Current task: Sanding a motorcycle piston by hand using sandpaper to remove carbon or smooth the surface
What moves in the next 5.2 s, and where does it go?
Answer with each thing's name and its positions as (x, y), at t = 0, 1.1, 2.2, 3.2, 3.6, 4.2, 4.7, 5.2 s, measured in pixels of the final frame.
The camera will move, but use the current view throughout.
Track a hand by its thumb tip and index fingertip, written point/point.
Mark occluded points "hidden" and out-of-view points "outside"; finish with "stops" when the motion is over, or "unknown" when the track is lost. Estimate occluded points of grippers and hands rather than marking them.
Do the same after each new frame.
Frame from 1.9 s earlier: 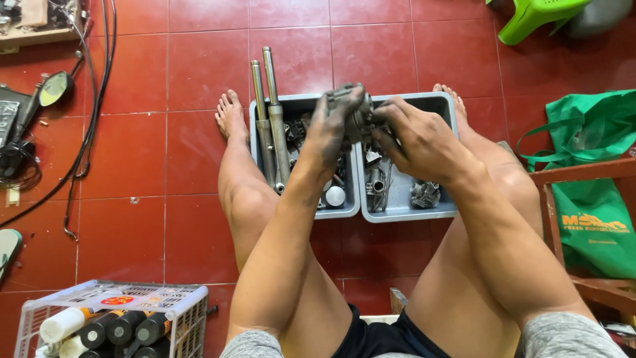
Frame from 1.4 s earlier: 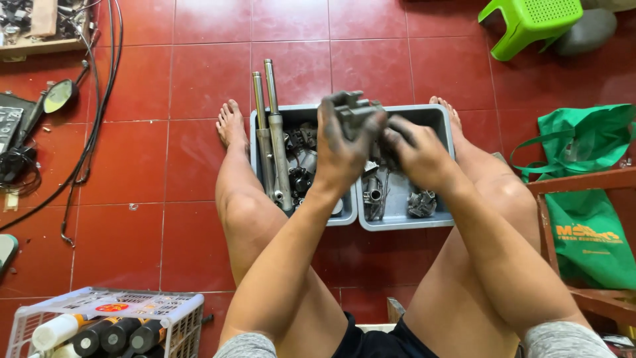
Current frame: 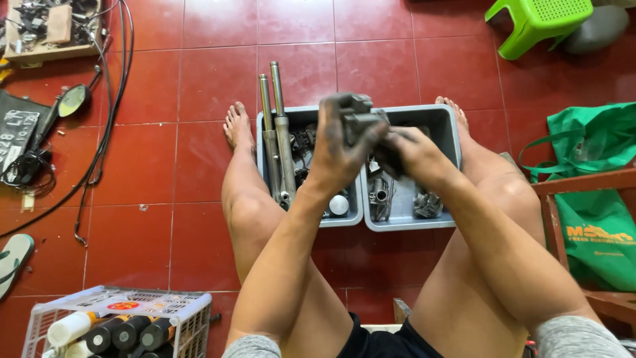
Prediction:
dark piece of sandpaper: (389, 156) (381, 146) (394, 157) (401, 153) (377, 139) (377, 141) (391, 158) (375, 139)
left hand: (388, 126)/(360, 99) (368, 100)/(361, 113) (396, 132)/(369, 105) (404, 137)/(371, 102) (368, 108)/(355, 107) (367, 106)/(356, 109) (392, 129)/(367, 105) (363, 106)/(356, 108)
right hand: (375, 140)/(370, 137) (377, 144)/(381, 136) (386, 137)/(383, 148) (390, 133)/(389, 153) (372, 141)/(377, 144) (376, 141)/(377, 142) (382, 141)/(383, 155) (371, 140)/(375, 141)

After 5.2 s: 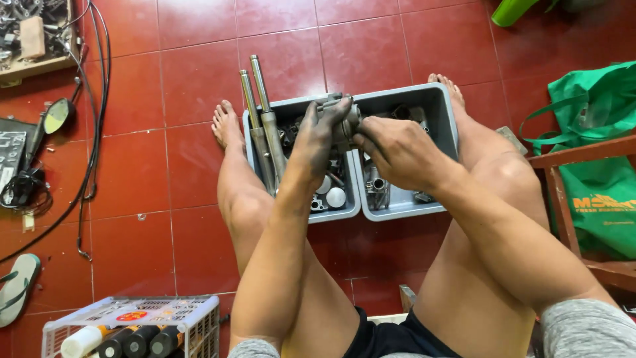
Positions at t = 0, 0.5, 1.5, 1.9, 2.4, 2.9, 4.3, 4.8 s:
grey metal carburetor body: (339, 119) (334, 111) (278, 108) (261, 126) (281, 115) (301, 121) (283, 111) (290, 112)
slim metal wrench: hidden hidden (381, 134) (387, 119) (368, 125) (354, 135) (354, 87) (343, 113)
left hand: (345, 100)/(340, 102) (343, 96)/(326, 91) (280, 87)/(274, 86) (267, 108)/(253, 104) (287, 104)/(272, 90) (292, 106)/(299, 94) (281, 97)/(277, 86) (283, 99)/(281, 90)
right hand: (356, 136)/(361, 136) (359, 131)/(363, 143) (390, 138)/(399, 131) (389, 126)/(401, 127) (389, 125)/(388, 117) (380, 151)/(350, 131) (367, 126)/(361, 115) (365, 138)/(342, 115)

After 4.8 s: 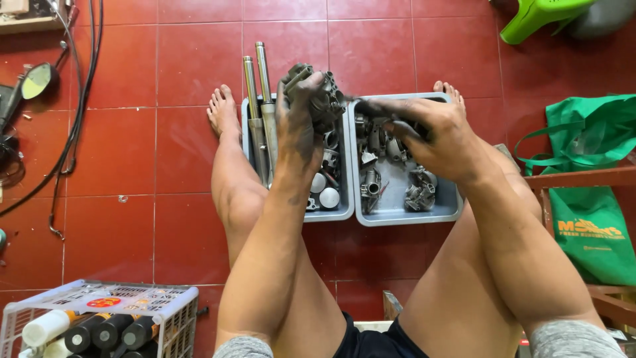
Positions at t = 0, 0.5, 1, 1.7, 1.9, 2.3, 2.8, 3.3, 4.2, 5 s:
grey metal carburetor body: (318, 95) (334, 107) (336, 113) (318, 87) (335, 87) (348, 102) (328, 90) (359, 103) (345, 106) (349, 108)
slim metal wrench: (374, 103) (378, 113) (384, 101) (377, 149) (390, 108) (392, 98) (405, 98) (403, 68) hidden (400, 160)
left hand: (315, 80)/(309, 71) (335, 89)/(336, 79) (316, 79)/(327, 93) (358, 82)/(308, 57) (373, 91)/(322, 58) (373, 110)/(353, 75) (366, 94)/(328, 65) (384, 104)/(359, 86) (370, 101)/(342, 90) (315, 77)/(348, 77)
right hand: (393, 132)/(374, 105) (412, 122)/(374, 102) (396, 110)/(363, 86) (373, 147)/(359, 124) (443, 114)/(412, 112) (394, 76)/(423, 21) (522, 90)/(460, 112) (445, 25)/(402, 41) (420, 114)/(448, 75) (382, 106)/(392, 97)

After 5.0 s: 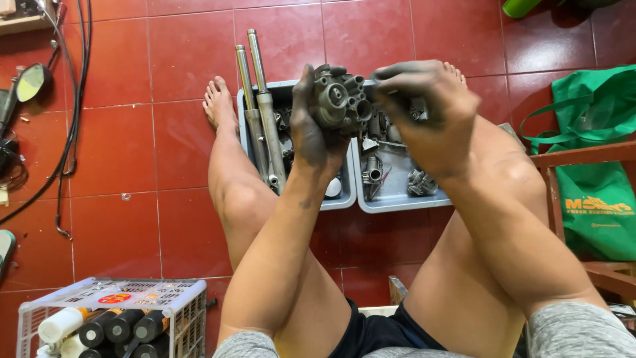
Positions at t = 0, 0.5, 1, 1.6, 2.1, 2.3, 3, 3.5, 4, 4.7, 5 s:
grey metal carburetor body: (340, 99) (321, 94) (327, 97) (313, 87) (350, 103) (323, 96) (329, 85) (331, 91) (312, 87) (356, 95) (370, 150)
dark piece of sandpaper: hidden (342, 99) (342, 90) (420, 74) (415, 73) (350, 96) (339, 100) (333, 106) (387, 74) (394, 55) (373, 96)
left hand: (303, 70)/(338, 68) (290, 75)/(314, 70) (292, 72)/(316, 64) (271, 74)/(314, 51) (318, 77)/(342, 65) (280, 79)/(311, 87) (289, 70)/(325, 77) (310, 80)/(336, 84) (260, 74)/(292, 66) (377, 86)/(352, 75) (383, 148)/(370, 143)
right hand: (373, 96)/(382, 86) (342, 131)/(335, 79) (351, 133)/(339, 94) (428, 69)/(437, 55) (417, 85)/(436, 61) (352, 113)/(339, 87) (347, 109)/(322, 98) (333, 110)/(315, 102) (407, 68)/(407, 48) (404, 48)/(398, 42) (385, 106)/(384, 103)

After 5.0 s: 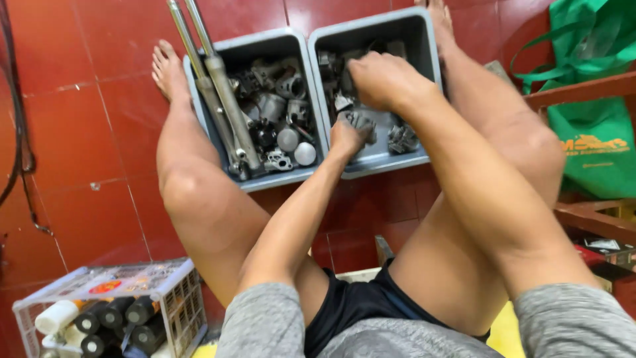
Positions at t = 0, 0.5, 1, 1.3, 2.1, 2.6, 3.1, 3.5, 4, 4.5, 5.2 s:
grey metal carburetor body: (360, 125) (380, 127) (399, 130) (411, 131) (411, 131) hidden hidden hidden hidden hidden hidden
dark piece of sandpaper: (352, 72) (363, 69) (373, 67) (379, 66) (393, 165) (332, 226) (364, 221) (352, 224) (376, 211) (330, 242) (348, 216)
silver motorcycle piston: (271, 106) (271, 106) (271, 106) (299, 113) (358, 205) (318, 203) (344, 215) (351, 223) (351, 238) (310, 211) (320, 232)
left hand: (370, 128)/(356, 121) (341, 119)/(338, 117) (311, 152)/(296, 132) (296, 125)/(282, 110) (335, 151)/(355, 145) (286, 144)/(319, 147) (321, 157)/(352, 159) (326, 168)/(355, 167) (331, 173)/(355, 178) (272, 168)/(302, 153) (288, 182)/(305, 162)
right hand: (366, 83)/(365, 78) (370, 111)/(375, 111) (374, 105)/(378, 108) (378, 73)/(377, 72) (391, 175)/(382, 155) (336, 295)/(319, 223) (357, 271)/(351, 193) (340, 281)/(340, 208) (352, 224)/(365, 225) (315, 301)/(303, 236) (328, 248)/(322, 210)

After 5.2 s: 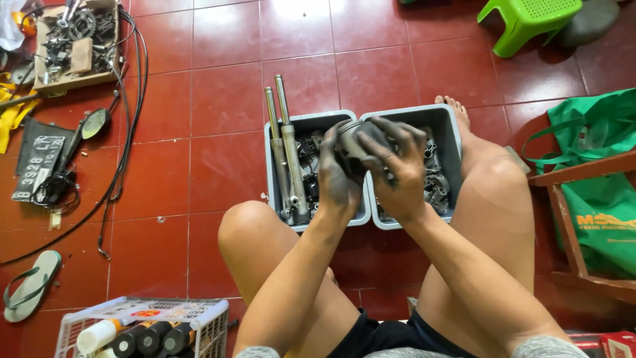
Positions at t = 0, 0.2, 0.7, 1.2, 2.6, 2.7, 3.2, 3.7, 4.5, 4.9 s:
dark piece of sandpaper: (372, 137) (367, 139) (340, 136) (368, 130) (397, 141) (406, 132) (403, 140) (403, 140) (408, 141) (408, 120)
silver motorcycle piston: (354, 140) (355, 145) (335, 134) (359, 144) (373, 141) (381, 140) (380, 147) (380, 144) (381, 140) (342, 130)
left hand: (331, 129)/(342, 121) (355, 128)/(349, 118) (306, 120)/(332, 118) (347, 117)/(351, 130) (377, 142)/(373, 130) (381, 141)/(376, 116) (367, 129)/(373, 127) (371, 132)/(368, 124) (375, 130)/(368, 122) (318, 109)/(339, 124)
right hand: (357, 162)/(355, 133) (374, 157)/(368, 132) (355, 183)/(342, 154) (365, 151)/(367, 130) (392, 131)/(383, 124) (393, 137)/(390, 135) (390, 144)/(385, 130) (389, 147)/(389, 143) (389, 149)/(392, 155) (407, 117)/(414, 116)

